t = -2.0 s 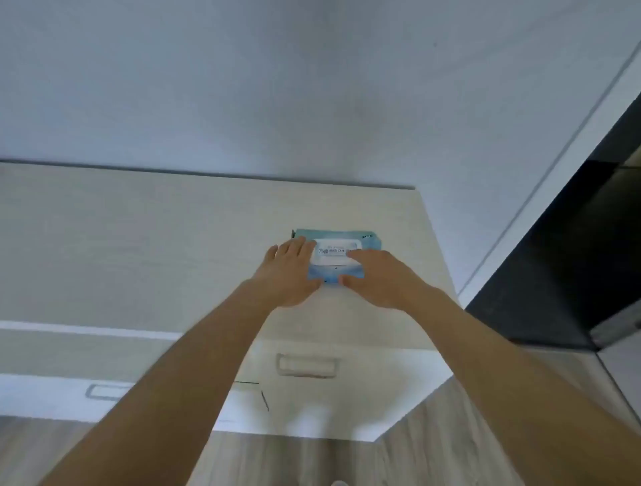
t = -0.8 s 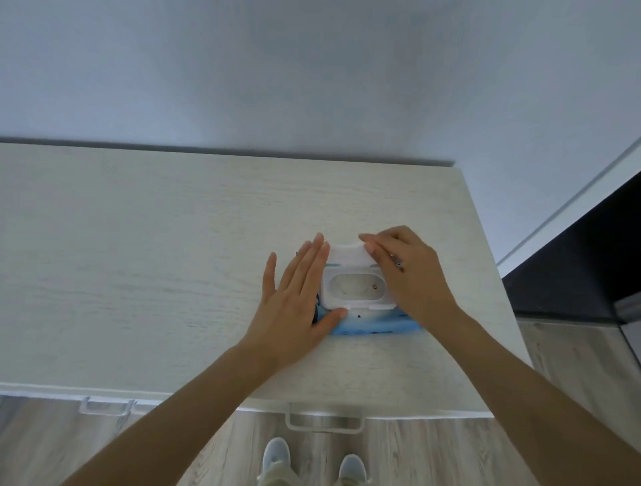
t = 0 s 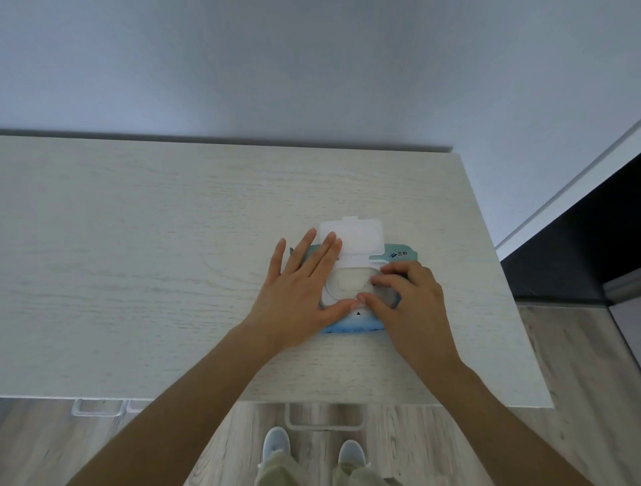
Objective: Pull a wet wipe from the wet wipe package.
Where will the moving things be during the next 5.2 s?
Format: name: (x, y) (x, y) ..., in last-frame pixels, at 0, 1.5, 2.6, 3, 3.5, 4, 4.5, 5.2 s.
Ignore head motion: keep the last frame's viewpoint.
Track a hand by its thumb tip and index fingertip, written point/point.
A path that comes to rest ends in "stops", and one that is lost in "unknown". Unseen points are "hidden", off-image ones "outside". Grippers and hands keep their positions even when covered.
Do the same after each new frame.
white wet wipe: hidden (349, 286) (351, 277) (359, 272) stops
left hand: (356, 299)/(335, 232) (341, 286)/(341, 245) (345, 288)/(339, 245) stops
right hand: (363, 294)/(373, 279) (353, 287)/(355, 281) (361, 262)/(356, 259) (370, 259)/(364, 258) (373, 257)/(369, 255) (375, 258)/(366, 252) (372, 260)/(370, 253) (374, 258)/(361, 253)

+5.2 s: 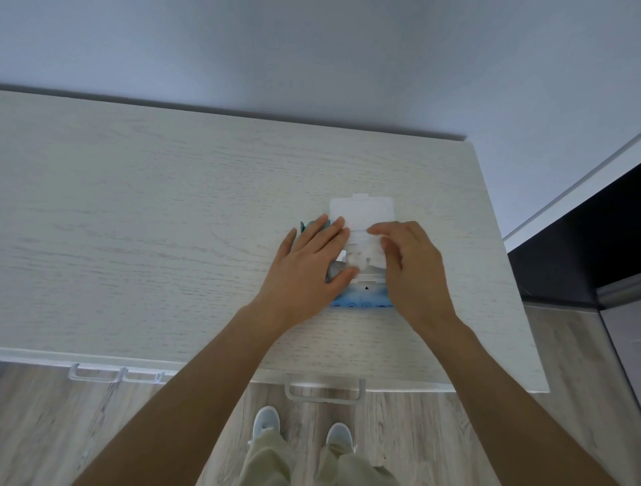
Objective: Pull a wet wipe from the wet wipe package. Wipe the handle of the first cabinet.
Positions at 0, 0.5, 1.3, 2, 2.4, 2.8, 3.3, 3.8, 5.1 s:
blue wet wipe package with white flip lid: (365, 265) (366, 264) (369, 265) (364, 261) (366, 240) stops
white wet wipe: (369, 253) (411, 230) (424, 246) (431, 250) (404, 253) (375, 318) (373, 333) (374, 326) (379, 314)
left hand: (354, 265)/(345, 221) (353, 264)/(346, 221) (386, 274)/(383, 235) (369, 302)/(364, 268) (404, 263)/(384, 221) (343, 300)/(326, 260) (355, 335)/(340, 299) (358, 306)/(358, 289) (366, 310)/(364, 300)
right hand: (385, 237)/(372, 231) (418, 210)/(419, 211) (430, 231)/(437, 234) (443, 235)/(448, 235) (428, 246)/(420, 230) (397, 302)/(399, 287) (382, 337)/(363, 304) (378, 303)/(395, 309) (383, 300)/(401, 300)

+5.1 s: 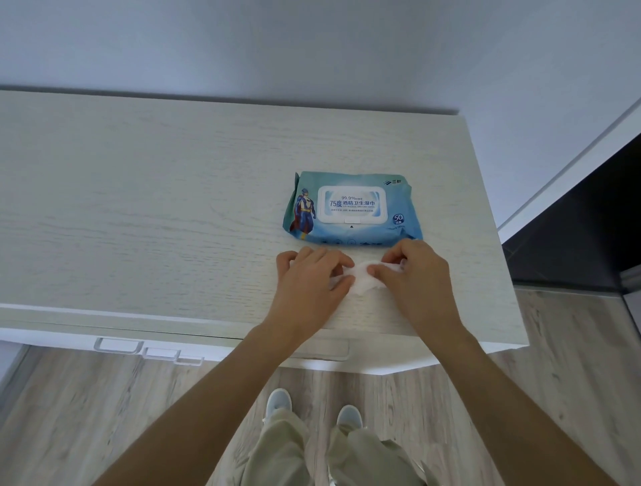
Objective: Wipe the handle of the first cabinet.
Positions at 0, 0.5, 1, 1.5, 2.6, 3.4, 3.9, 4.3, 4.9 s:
white wet wipe: (364, 276) (363, 275) (360, 273) (367, 269) (366, 302) (357, 326) (357, 343) (362, 362) (357, 379)
left hand: (351, 272)/(350, 263) (351, 274)/(347, 263) (345, 265)/(336, 246) (345, 278)/(332, 258) (294, 331)/(287, 293) (297, 332)/(264, 299) (312, 328)/(261, 299) (307, 332)/(249, 307) (303, 333)/(251, 315)
right hand: (368, 263)/(384, 262) (375, 263)/(387, 256) (373, 258)/(379, 253) (369, 275)/(386, 263) (363, 298)/(364, 281) (349, 329)/(355, 317) (352, 338)/(358, 337) (362, 356)/(366, 363) (359, 372)/(356, 384)

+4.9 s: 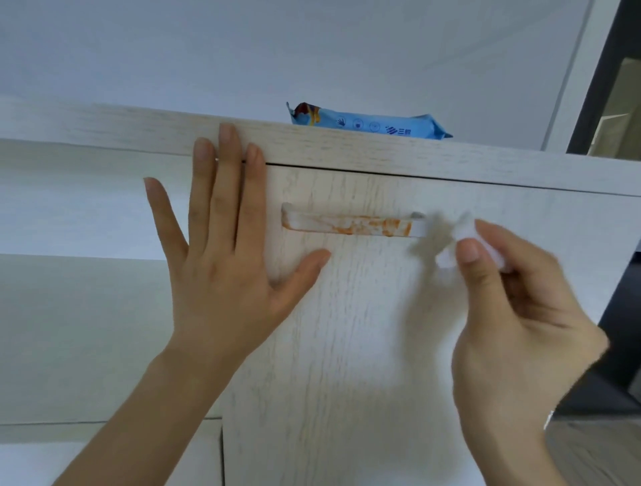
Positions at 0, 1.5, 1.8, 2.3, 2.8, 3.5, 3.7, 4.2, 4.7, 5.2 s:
white wet wipe: (464, 243) (419, 231) (394, 223) (425, 213) (389, 215) (373, 217) (393, 218) (388, 220) (404, 214) (367, 220)
left hand: (322, 230)/(236, 144) (315, 241)/(238, 164) (316, 242)/(236, 161) (314, 243)/(236, 164) (316, 243)/(240, 164) (315, 243)/(239, 167) (314, 243)/(239, 167) (314, 244)/(239, 167) (310, 251)/(246, 179) (305, 266)/(258, 199)
right hand: (461, 239)/(473, 225) (431, 238)/(445, 211) (408, 230)/(418, 208) (430, 210)/(450, 180) (403, 212)/(411, 188) (385, 219)/(392, 191) (398, 222)/(409, 192) (393, 224)/(403, 197) (407, 222)/(423, 188) (374, 223)/(374, 198)

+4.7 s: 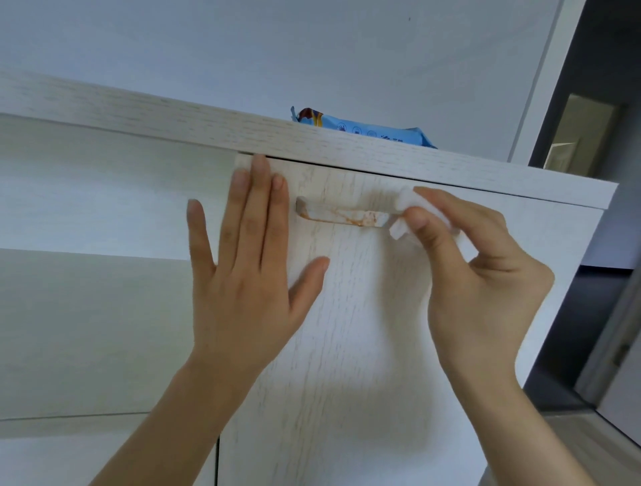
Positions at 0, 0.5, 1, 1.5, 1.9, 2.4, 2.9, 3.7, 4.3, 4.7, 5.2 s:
white wet wipe: (412, 208) (376, 214) (380, 211) (346, 205) (377, 200) (324, 201) (308, 196) (321, 193) (331, 184) (328, 173) (305, 192)
left hand: (317, 243)/(264, 173) (311, 257)/(273, 192) (311, 261)/(276, 196) (307, 258)/(274, 194) (307, 262)/(276, 195) (307, 260)/(261, 193) stops
right hand: (413, 216)/(430, 186) (382, 217)/(384, 194) (379, 217)/(385, 194) (358, 212)/(367, 185) (381, 204)/(386, 183) (336, 202)/(334, 188) (320, 202)/(319, 185) (308, 192)/(312, 176) (317, 171)/(320, 174) (313, 159)/(308, 164) (304, 190)/(307, 164)

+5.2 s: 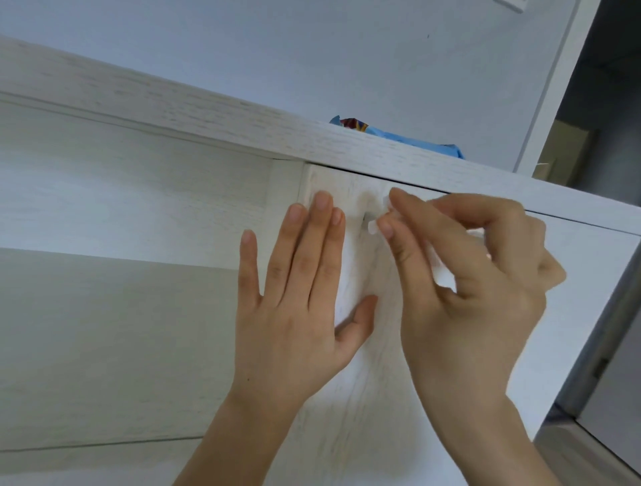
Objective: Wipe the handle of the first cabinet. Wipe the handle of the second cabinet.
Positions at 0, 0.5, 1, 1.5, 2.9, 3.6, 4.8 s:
white wet wipe: (391, 208) (447, 235) (491, 252) (425, 255) (4, 485) outside outside
left hand: (361, 278)/(322, 207) (360, 277)/(317, 207) (358, 276)/(317, 205) (332, 299)/(310, 230) outside/(19, 436) outside outside
right hand: (389, 206)/(398, 179) (459, 225)/(452, 207) (511, 231)/(509, 216) (413, 241)/(421, 218) outside outside outside

